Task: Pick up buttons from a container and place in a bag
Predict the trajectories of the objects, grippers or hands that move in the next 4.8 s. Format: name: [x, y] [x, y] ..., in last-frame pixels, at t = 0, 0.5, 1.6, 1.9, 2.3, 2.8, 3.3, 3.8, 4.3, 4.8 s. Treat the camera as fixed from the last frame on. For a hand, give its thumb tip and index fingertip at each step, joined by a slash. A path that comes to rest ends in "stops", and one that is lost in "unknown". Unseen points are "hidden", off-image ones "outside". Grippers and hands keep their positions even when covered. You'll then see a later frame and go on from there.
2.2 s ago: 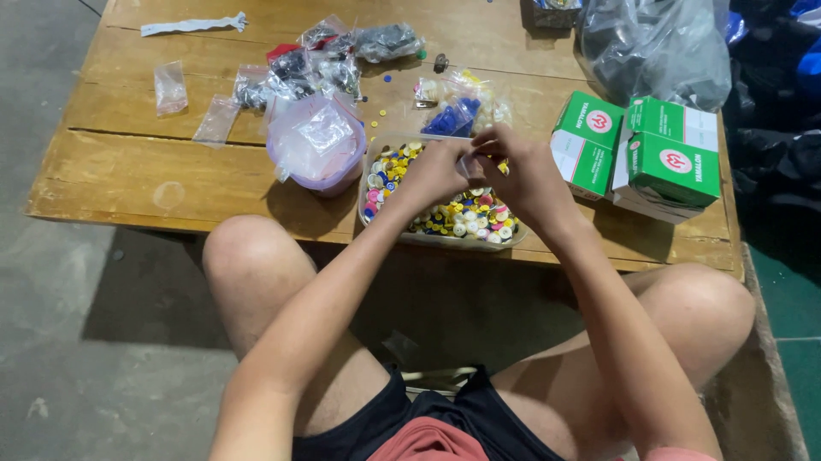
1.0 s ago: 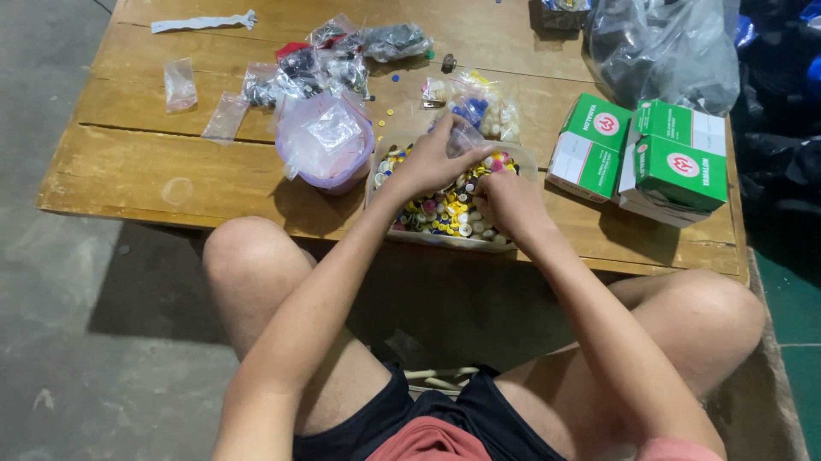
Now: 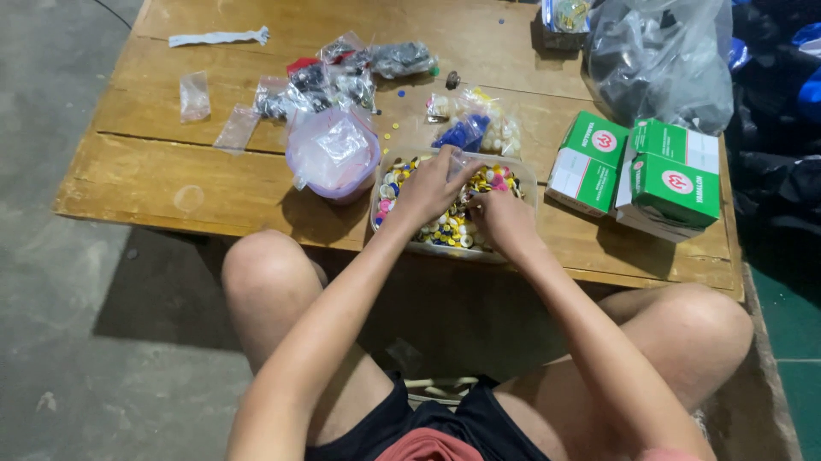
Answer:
small clear zip bag with blue buttons: [457, 166] [458, 182] [453, 170] [452, 173] [439, 171] [433, 224] [459, 207] [464, 191] [421, 174] [419, 174]
left hand: [484, 164]/[461, 160] [477, 179]/[452, 172] [475, 161]/[452, 159] [472, 164]/[450, 156] [465, 158]/[440, 151] [453, 209]/[440, 208] [483, 213]/[460, 174] [490, 198]/[478, 168] [412, 140]/[436, 148] [416, 149]/[431, 156]
right hand: [475, 213]/[469, 211] [481, 210]/[470, 206] [501, 200]/[510, 204] [486, 192]/[495, 202] [492, 197]/[495, 194] [493, 225]/[495, 225] [507, 188]/[508, 182] [502, 175]/[497, 165] [486, 228]/[485, 228] [470, 227]/[468, 225]

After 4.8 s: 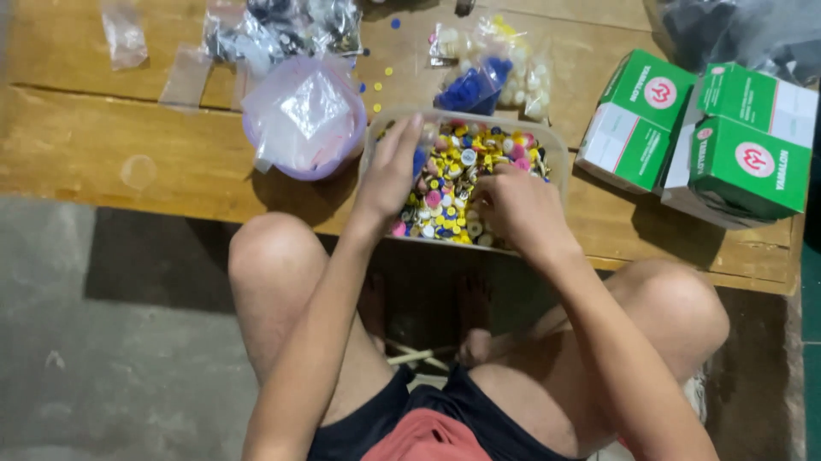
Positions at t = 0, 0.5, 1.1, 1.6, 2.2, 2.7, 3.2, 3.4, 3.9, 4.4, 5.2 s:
small clear zip bag with blue buttons: [421, 149] [444, 143] [430, 142] [436, 145] [428, 149] [444, 174] [431, 153] [432, 165] [433, 163] [431, 163] [455, 178]
left hand: [416, 116]/[437, 120] [457, 131]/[466, 111] [440, 131]/[446, 131] [450, 134]/[460, 127] [434, 141]/[445, 135] [478, 176]/[464, 150] [457, 142]/[453, 135] [459, 162]/[449, 144] [463, 162]/[453, 140] [460, 163]/[450, 141] [479, 193]/[472, 148]
right hand: [483, 207]/[481, 203] [469, 200]/[477, 193] [454, 219]/[440, 215] [447, 222]/[442, 218] [448, 217]/[447, 212] [474, 191]/[467, 179] [477, 214]/[464, 205] [469, 221]/[462, 221] [459, 222]/[457, 219] [465, 222]/[463, 218] [507, 166]/[503, 151]

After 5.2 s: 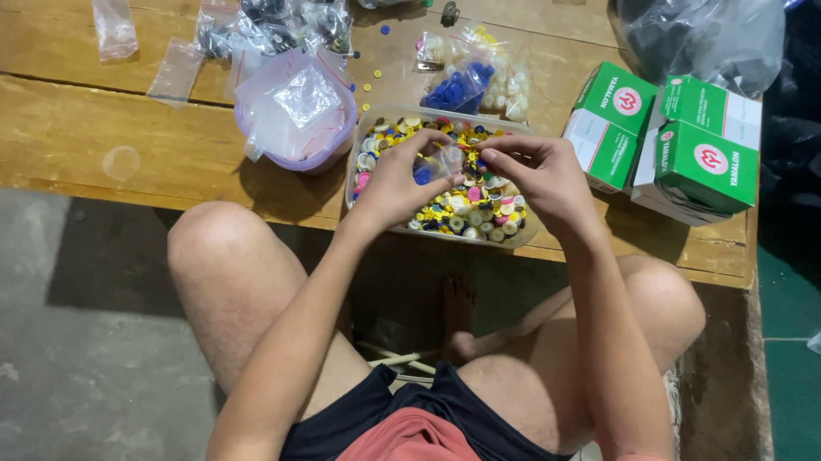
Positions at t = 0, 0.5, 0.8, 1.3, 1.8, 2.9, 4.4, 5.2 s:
small clear zip bag with blue buttons: [437, 165] [440, 161] [421, 151] [419, 137] [436, 154] [412, 135] [418, 126] [420, 117]
blue button: [482, 163] [456, 148] hidden hidden hidden hidden hidden hidden
left hand: [459, 179]/[453, 138] [459, 177]/[459, 133] [452, 161]/[443, 128] [422, 123]/[438, 124] [472, 163]/[462, 127] [429, 107]/[414, 100] [417, 97]/[435, 116] [425, 101]/[436, 114]
right hand: [484, 154]/[481, 142] [456, 154]/[454, 129] [474, 140]/[470, 131] [457, 193]/[446, 193] [484, 146]/[483, 144] [429, 199]/[438, 189] [427, 205]/[429, 198] [432, 206]/[429, 196]

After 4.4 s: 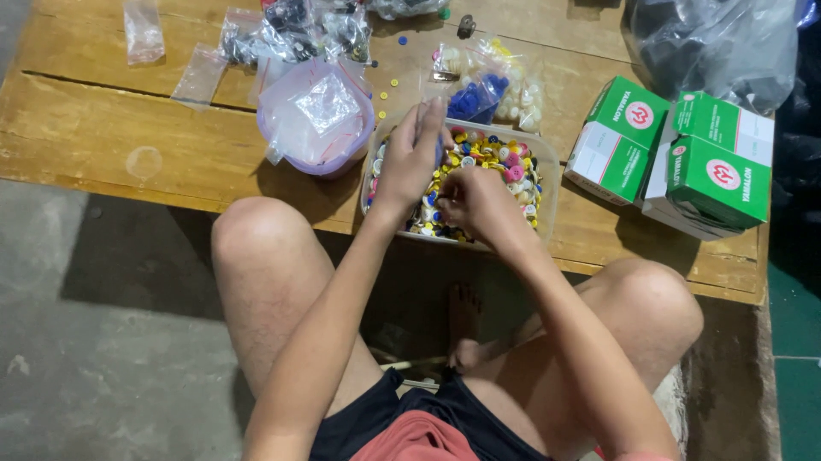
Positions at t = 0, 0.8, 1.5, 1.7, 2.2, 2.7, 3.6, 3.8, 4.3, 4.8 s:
small clear zip bag with blue buttons: [435, 129] [436, 121] [438, 120] [440, 128] [436, 146] [444, 150] [421, 146] [421, 149] [427, 144] [428, 143]
left hand: [435, 102]/[451, 121] [442, 105]/[452, 119] [445, 107]/[451, 116] [453, 111]/[458, 119] [467, 157]/[461, 125] [486, 171]/[477, 129] [433, 103]/[436, 112] [416, 104]/[425, 104] [426, 105]/[439, 88] [425, 100]/[445, 93]
right hand: [439, 207]/[442, 201] [443, 209]/[441, 199] [448, 208]/[446, 202] [445, 207]/[441, 200] [471, 169]/[463, 166] [506, 140]/[502, 136] [485, 179]/[492, 167] [448, 200]/[444, 195] [468, 167]/[466, 157] [469, 172]/[477, 167]

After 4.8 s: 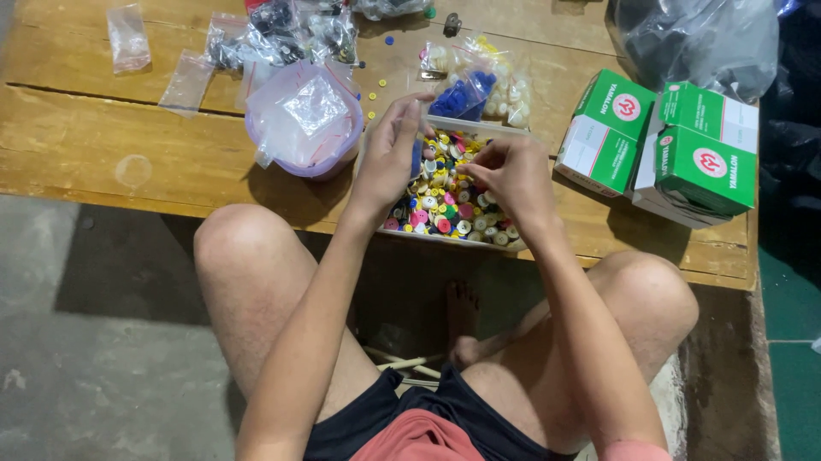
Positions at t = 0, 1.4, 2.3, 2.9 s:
left hand: [411, 102]/[430, 95] [431, 113]/[437, 109] [447, 148]/[447, 122] [453, 155]/[452, 126]
right hand: [459, 173]/[466, 167] [454, 168]/[454, 155] [459, 157]/[458, 140] [466, 155]/[476, 133]

